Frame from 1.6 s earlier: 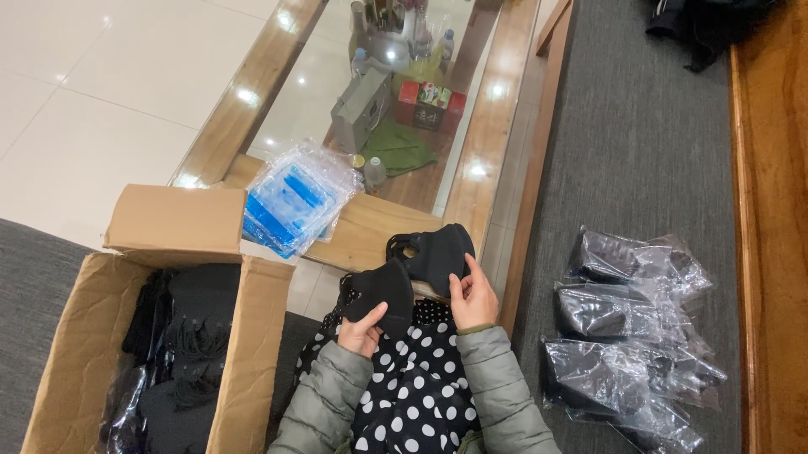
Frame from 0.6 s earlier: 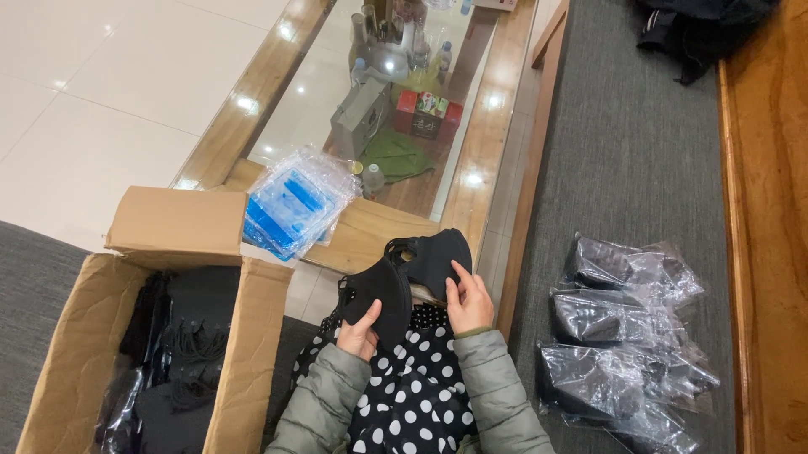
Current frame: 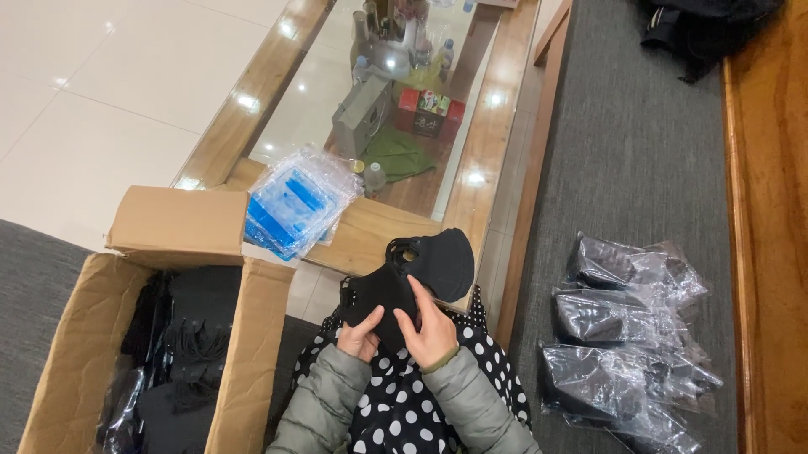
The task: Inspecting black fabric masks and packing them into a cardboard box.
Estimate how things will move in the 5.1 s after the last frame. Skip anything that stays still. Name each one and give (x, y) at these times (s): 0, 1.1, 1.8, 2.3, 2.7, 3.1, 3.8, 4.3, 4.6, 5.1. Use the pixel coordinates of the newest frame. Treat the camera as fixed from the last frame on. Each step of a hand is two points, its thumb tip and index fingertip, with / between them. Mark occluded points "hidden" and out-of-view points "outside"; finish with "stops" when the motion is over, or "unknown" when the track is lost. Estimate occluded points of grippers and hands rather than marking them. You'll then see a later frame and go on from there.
black fabric mask: hidden hidden (386, 285) (437, 257) stops
left hand: (383, 306)/(374, 286) (396, 321)/(388, 305) (389, 318)/(378, 298) (377, 312)/(367, 293) (379, 315)/(368, 295) (381, 315)/(369, 295) (378, 307)/(371, 289) (385, 311)/(377, 291) (403, 312)/(393, 299) (411, 317)/(401, 316)
right hand: (398, 310)/(412, 275) (398, 307)/(402, 299) (412, 301)/(406, 296) (453, 281)/(463, 271) (450, 282)/(465, 262) (446, 282)/(456, 263) (447, 282)/(456, 263) (450, 281)/(459, 263) (422, 289)/(425, 272) (411, 296)/(411, 286)

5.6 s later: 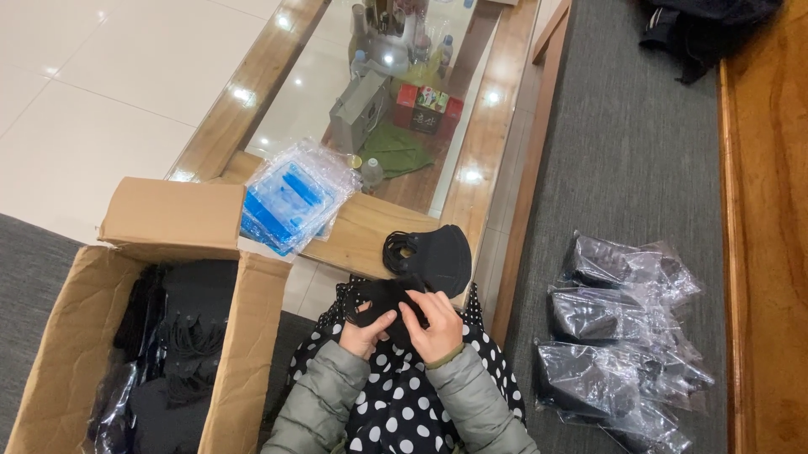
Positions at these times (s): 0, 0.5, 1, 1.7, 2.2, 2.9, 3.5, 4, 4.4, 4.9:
bunch of black fabric masks: (383, 309) (382, 303) (378, 298) (372, 291) (374, 292) (378, 294) (381, 295) (385, 301) (389, 307) (388, 310)
black fabric mask: hidden hidden (405, 274) (435, 255) stops
left hand: (401, 311)/(392, 306) (393, 310)/(382, 293) (388, 303)/(374, 286) (376, 304)/(367, 286) (379, 305)/(369, 285) (383, 306)/(373, 285) (387, 307)/(377, 288) (400, 314)/(391, 295) (403, 319)/(388, 309) (405, 320)/(387, 311)
right hand: (401, 302)/(404, 295) (403, 306)/(405, 300) (424, 291)/(429, 285) (453, 278)/(467, 260) (450, 276)/(454, 261) (449, 274)/(454, 259) (396, 315)/(414, 282) (409, 305)/(422, 277) (409, 298)/(414, 272) (411, 294)/(409, 276)

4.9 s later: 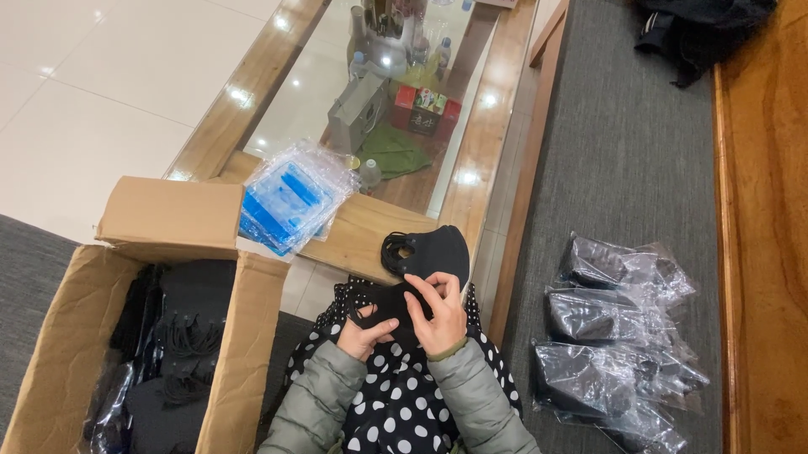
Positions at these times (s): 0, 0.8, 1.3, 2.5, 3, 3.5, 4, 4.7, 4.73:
bunch of black fabric masks: (386, 309) (377, 295) (378, 304) (373, 289) (374, 287) (374, 287) (379, 290) (387, 302) (387, 302)
black fabric mask: hidden hidden (382, 281) (435, 255) stops
left hand: (403, 319)/(386, 310) (385, 307)/(376, 294) (392, 315)/(379, 296) (378, 313)/(366, 292) (378, 309)/(369, 290) (377, 307)/(369, 289) (387, 309)/(375, 287) (403, 318)/(394, 301) (404, 318)/(394, 301)
right hand: (409, 293)/(408, 276) (397, 308)/(398, 300) (404, 302)/(398, 297) (439, 279)/(450, 262) (440, 279)/(450, 261) (439, 279)/(451, 260) (443, 279)/(455, 261) (407, 294)/(416, 269) (407, 293)/(416, 269)

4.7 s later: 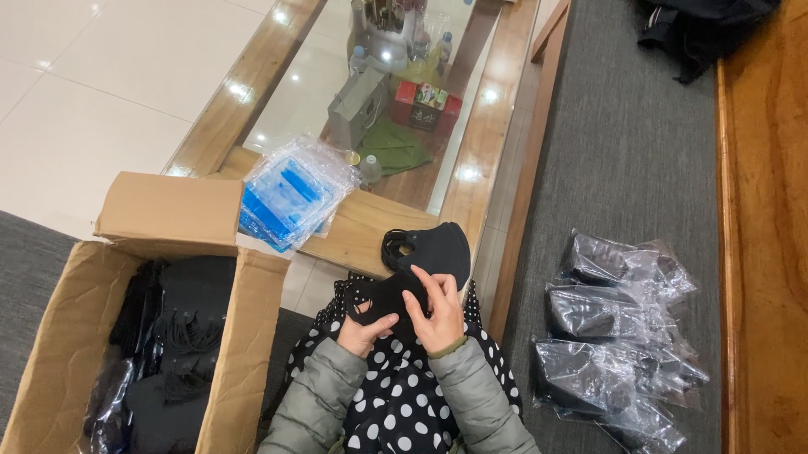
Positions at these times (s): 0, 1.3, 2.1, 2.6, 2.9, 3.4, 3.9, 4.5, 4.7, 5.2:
bunch of black fabric masks: (386, 300) (376, 293) (369, 286) (372, 288) (372, 288) (373, 286) (373, 287) (383, 298) (383, 298) (388, 305)
black fabric mask: hidden (385, 277) (433, 253) stops
left hand: (403, 317)/(393, 300) (385, 303)/(376, 292) (373, 309)/(365, 295) (377, 310)/(364, 289) (377, 308)/(368, 288) (376, 307)/(370, 290) (377, 307)/(369, 289) (391, 313)/(380, 292) (393, 312)/(384, 298) (407, 318)/(396, 308)
right hand: (407, 292)/(415, 267) (394, 306)/(395, 300) (450, 276)/(457, 268) (446, 278)/(456, 260) (446, 277)/(453, 261) (446, 275)/(453, 259) (447, 275)/(453, 258) (419, 289)/(414, 276) (417, 290)/(414, 276) (410, 294)/(413, 272)

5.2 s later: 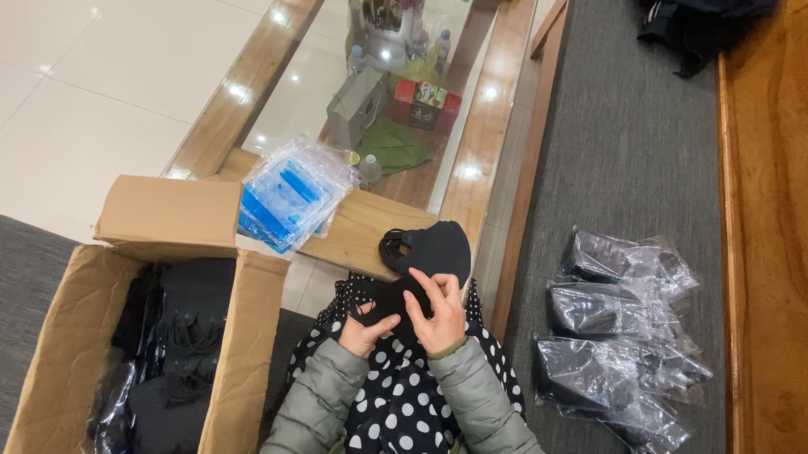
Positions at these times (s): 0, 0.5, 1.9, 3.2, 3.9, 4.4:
bunch of black fabric masks: (388, 304) (385, 304) (368, 285) (374, 285) (375, 276) (393, 281)
left hand: (407, 317)/(396, 307) (402, 315)/(394, 303) (374, 308)/(369, 299) (384, 303)/(376, 287) (379, 295)/(385, 294) (400, 295)/(398, 279)
right hand: (409, 292)/(412, 271) (401, 296)/(405, 291) (452, 270)/(460, 260) (445, 275)/(455, 258) (444, 271)/(451, 252) (414, 287)/(419, 263)

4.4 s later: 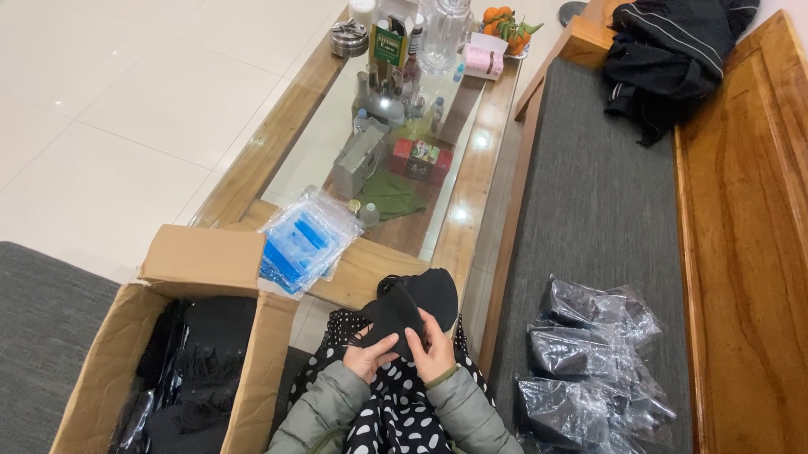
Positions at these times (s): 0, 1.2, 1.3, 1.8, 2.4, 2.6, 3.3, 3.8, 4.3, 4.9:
bunch of black fabric masks: (390, 323) (398, 341) (398, 340) (395, 333) (388, 321) (383, 329) (360, 310) (367, 309) (370, 309) (383, 317)
black fabric mask: hidden hidden hidden hidden hidden (387, 316) (429, 296) stops
left hand: (395, 336)/(394, 321) (407, 352)/(407, 342) (406, 352)/(408, 342) (398, 340)/(399, 332) (396, 339)/(389, 323) (402, 340)/(390, 326) (370, 326)/(354, 320) (378, 326)/(361, 317) (379, 325)/(365, 318) (393, 332)/(382, 324)
right hand: (408, 330)/(413, 308) (419, 316)/(419, 309) (419, 317)/(419, 315) (407, 331)/(413, 314) (408, 334)/(409, 329) (407, 332)/(406, 326) (431, 319)/(440, 320) (432, 318)/(440, 301) (431, 318)/(440, 301) (425, 319)/(433, 305)

